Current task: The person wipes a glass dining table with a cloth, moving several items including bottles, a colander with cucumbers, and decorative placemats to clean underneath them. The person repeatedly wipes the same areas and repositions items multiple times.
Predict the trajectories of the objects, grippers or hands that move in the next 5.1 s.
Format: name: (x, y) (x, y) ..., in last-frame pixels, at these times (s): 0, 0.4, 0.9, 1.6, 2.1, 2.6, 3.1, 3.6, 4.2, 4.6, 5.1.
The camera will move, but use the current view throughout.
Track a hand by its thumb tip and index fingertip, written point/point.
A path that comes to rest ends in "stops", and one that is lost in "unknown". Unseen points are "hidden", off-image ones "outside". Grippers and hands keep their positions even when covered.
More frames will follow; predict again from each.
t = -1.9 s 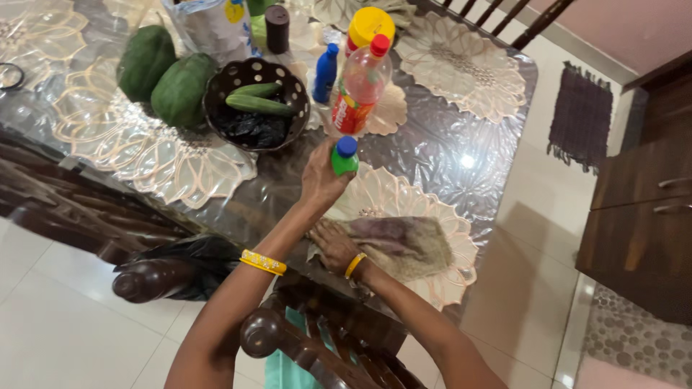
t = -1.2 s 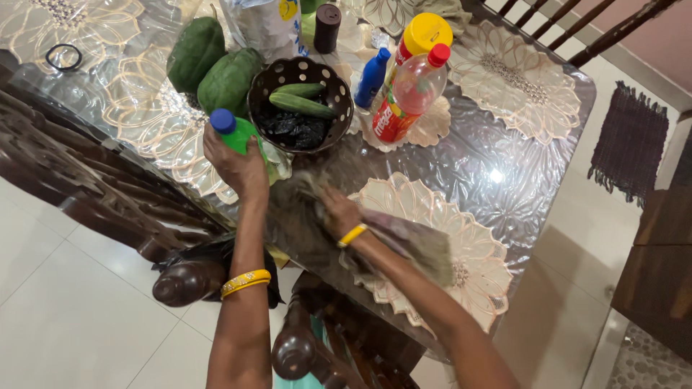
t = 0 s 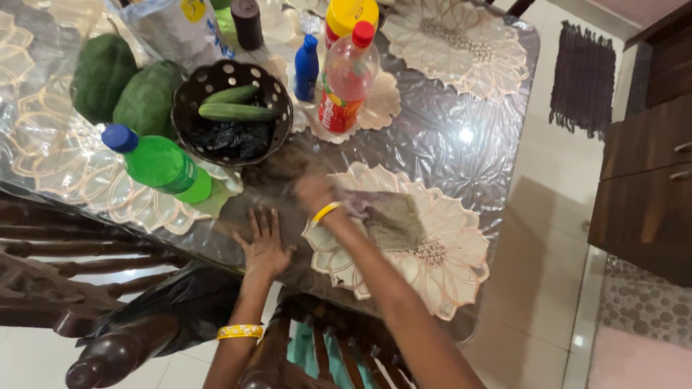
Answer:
grey wiping cloth: (373, 216) (427, 212) (442, 196) (548, 147) (487, 143) (407, 187) (379, 131) (280, 199) (488, 231) (350, 228) (483, 183)
left hand: (293, 249)/(272, 214) (298, 242)/(273, 208) (298, 239)/(274, 203) (326, 199)/(319, 175) (315, 218)/(311, 202) (307, 227)/(303, 214) (298, 196)/(298, 206) (264, 216)/(243, 202) (294, 223)/(287, 203) (315, 223)/(294, 192) (316, 230)/(301, 188)
right hand: (308, 197)/(304, 189) (363, 161)/(362, 161) (400, 193)/(401, 175) (578, 113)/(566, 101) (509, 76)/(509, 69) (429, 201)/(439, 176) (412, 145)/(413, 125) (289, 216)/(290, 185) (490, 249)/(487, 235) (375, 246)/(366, 240) (478, 196)/(482, 192)

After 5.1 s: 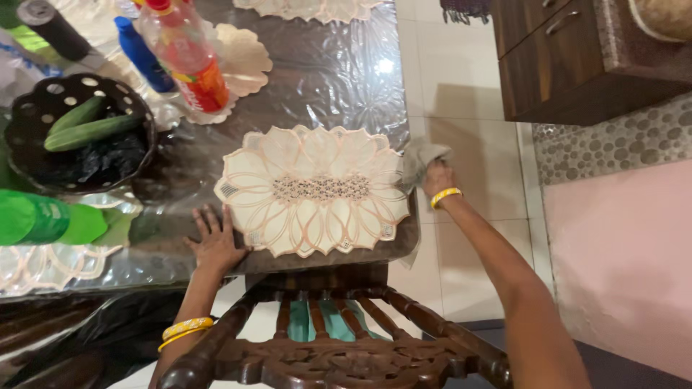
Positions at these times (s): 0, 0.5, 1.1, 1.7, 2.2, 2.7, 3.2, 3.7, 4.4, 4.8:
grey wiping cloth: (422, 164) (251, 217) (380, 159) (228, 172) (366, 150) (291, 225) (425, 182) (379, 235) (356, 260) (355, 257)
left hand: (253, 249)/(226, 207) (220, 235)/(187, 213) (236, 249)/(192, 218) (234, 248)/(192, 220) (229, 246)/(187, 219) (223, 245)/(193, 218) (212, 245)/(198, 229) (303, 293)/(282, 239) (320, 361)/(301, 324) (304, 345)/(280, 315)
right hand: (419, 179)/(422, 173) (240, 260)/(225, 238) (359, 160)/(373, 143) (212, 190)/(197, 171) (361, 160)/(367, 136) (282, 245)/(270, 225) (413, 194)/(412, 185) (394, 265)/(373, 256) (369, 277)/(350, 275) (368, 275)/(349, 271)

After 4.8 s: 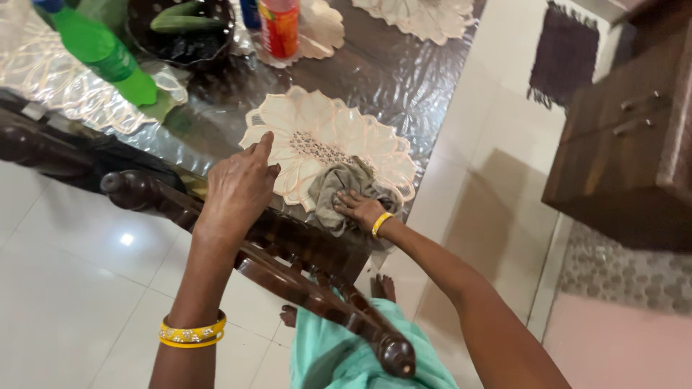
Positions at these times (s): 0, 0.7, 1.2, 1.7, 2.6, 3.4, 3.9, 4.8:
grey wiping cloth: (346, 194) (347, 148) (350, 187) (330, 132) (253, 93) (363, 82) (369, 104) (369, 104)
Maaza bottle with red label and cap: (279, 22) (279, 22) (279, 22) (279, 22) (279, 22) (279, 22) (279, 22) outside
left hand: (276, 169)/(266, 136) (262, 190)/(249, 159) (271, 160)/(251, 129) (272, 154)/(261, 151) (272, 150)/(238, 147) (289, 150)/(245, 139) (286, 155)/(240, 146) (292, 130)/(247, 99)
right hand: (353, 218)/(337, 207) (356, 164)/(339, 150) (353, 210)/(334, 199) (330, 147)/(312, 131) (247, 119)/(237, 106) (362, 98)/(352, 80) (339, 39)/(336, 29) outside

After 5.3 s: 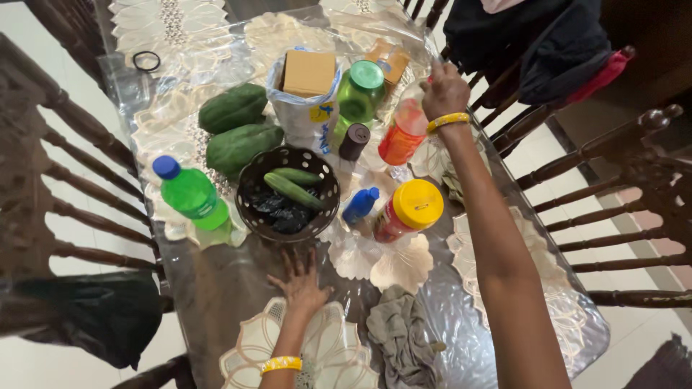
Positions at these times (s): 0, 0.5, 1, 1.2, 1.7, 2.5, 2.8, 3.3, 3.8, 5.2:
grey wiping cloth: (403, 338) (403, 338) (403, 338) (403, 338) (403, 338) (403, 338) (403, 338) (394, 324) (351, 194) (385, 258)
Maaza bottle with red label and cap: (409, 124) (417, 126) (433, 118) stops
red jar with yellow lid: (409, 212) (409, 212) (404, 208) (431, 180) (456, 144) stops
small blue bottle: (360, 206) (360, 206) (360, 206) (360, 206) (360, 206) (434, 195) (450, 207) (469, 235) stops
left hand: (333, 289)/(311, 247) (332, 291)/(310, 247) (330, 291)/(306, 248) (330, 291)/(307, 247) (331, 292)/(307, 247) (331, 292)/(308, 248) (332, 294)/(309, 251) (331, 297)/(311, 256) (341, 269)/(331, 241) (348, 261)/(340, 230)
right hand: (423, 85)/(432, 63) (427, 102)/(450, 78) (402, 219)/(422, 173) (428, 181)/(452, 148) (436, 148)/(473, 114) (444, 185)/(456, 178) (452, 203)/(480, 189) (387, 314)/(380, 288) (331, 193)/(326, 172) (381, 259)/(370, 234)

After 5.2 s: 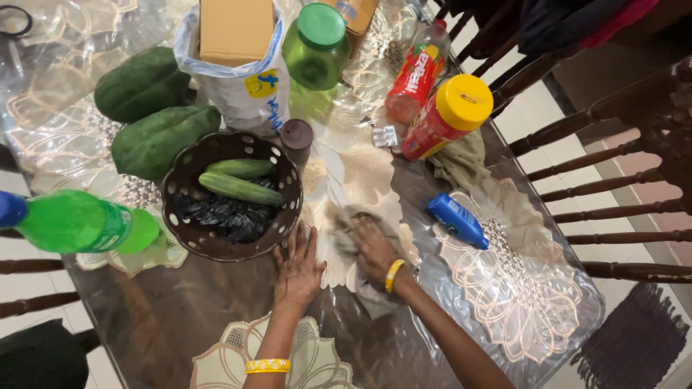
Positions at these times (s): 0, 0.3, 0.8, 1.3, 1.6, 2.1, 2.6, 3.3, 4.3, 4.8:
grey wiping cloth: (368, 257) (390, 208) (369, 267) (369, 267) (369, 267) (369, 267) (369, 267) (369, 156) (437, 298) (406, 269)
small blue bottle: (457, 220) (457, 220) (457, 220) (461, 225) (451, 219) (329, 175) stops
silver pill blister pack: (385, 136) (385, 136) (395, 139) (346, 187) stops
right hand: (363, 256)/(349, 227) (377, 188)/(384, 166) (379, 155)/(388, 140) (430, 217)/(446, 202) (457, 249)/(470, 241) (337, 178)/(352, 170) (346, 209)/(358, 177) (361, 152)/(358, 131) (424, 288)/(436, 273) (369, 263)/(383, 236)

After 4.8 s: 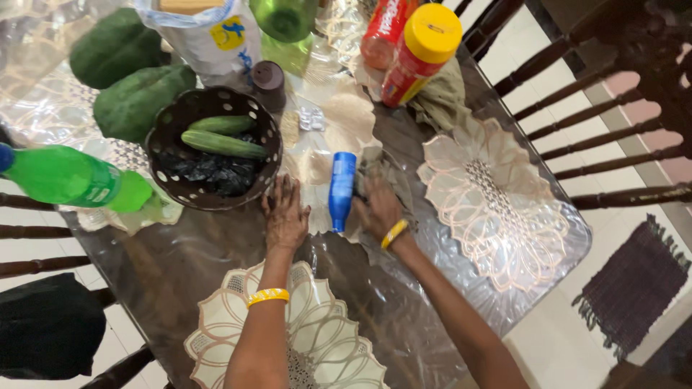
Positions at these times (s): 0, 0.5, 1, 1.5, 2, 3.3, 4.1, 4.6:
Maaza bottle with red label and cap: (387, 29) (387, 29) (387, 29) (387, 29) (387, 29) (387, 29) (378, 87) (346, 123)
red jar with yellow lid: (422, 52) (422, 52) (422, 52) (422, 52) (422, 52) (309, 47) (316, 48) (316, 48)
small blue bottle: (342, 190) (331, 184) (320, 127) (287, 114) (288, 120) stops
left hand: (308, 210)/(297, 182) (309, 209)/(298, 182) (306, 209)/(298, 183) (309, 209)/(297, 181) (307, 210)/(296, 183) (307, 210)/(297, 183) (330, 210)/(308, 179) (326, 210)/(304, 180)
right hand: (355, 207)/(366, 180) (336, 215)/(329, 194) (323, 137)/(330, 104) (289, 137)/(304, 93) (428, 114)/(456, 98) (313, 32)/outside (377, 123)/(381, 121) (353, 76)/(382, 76)

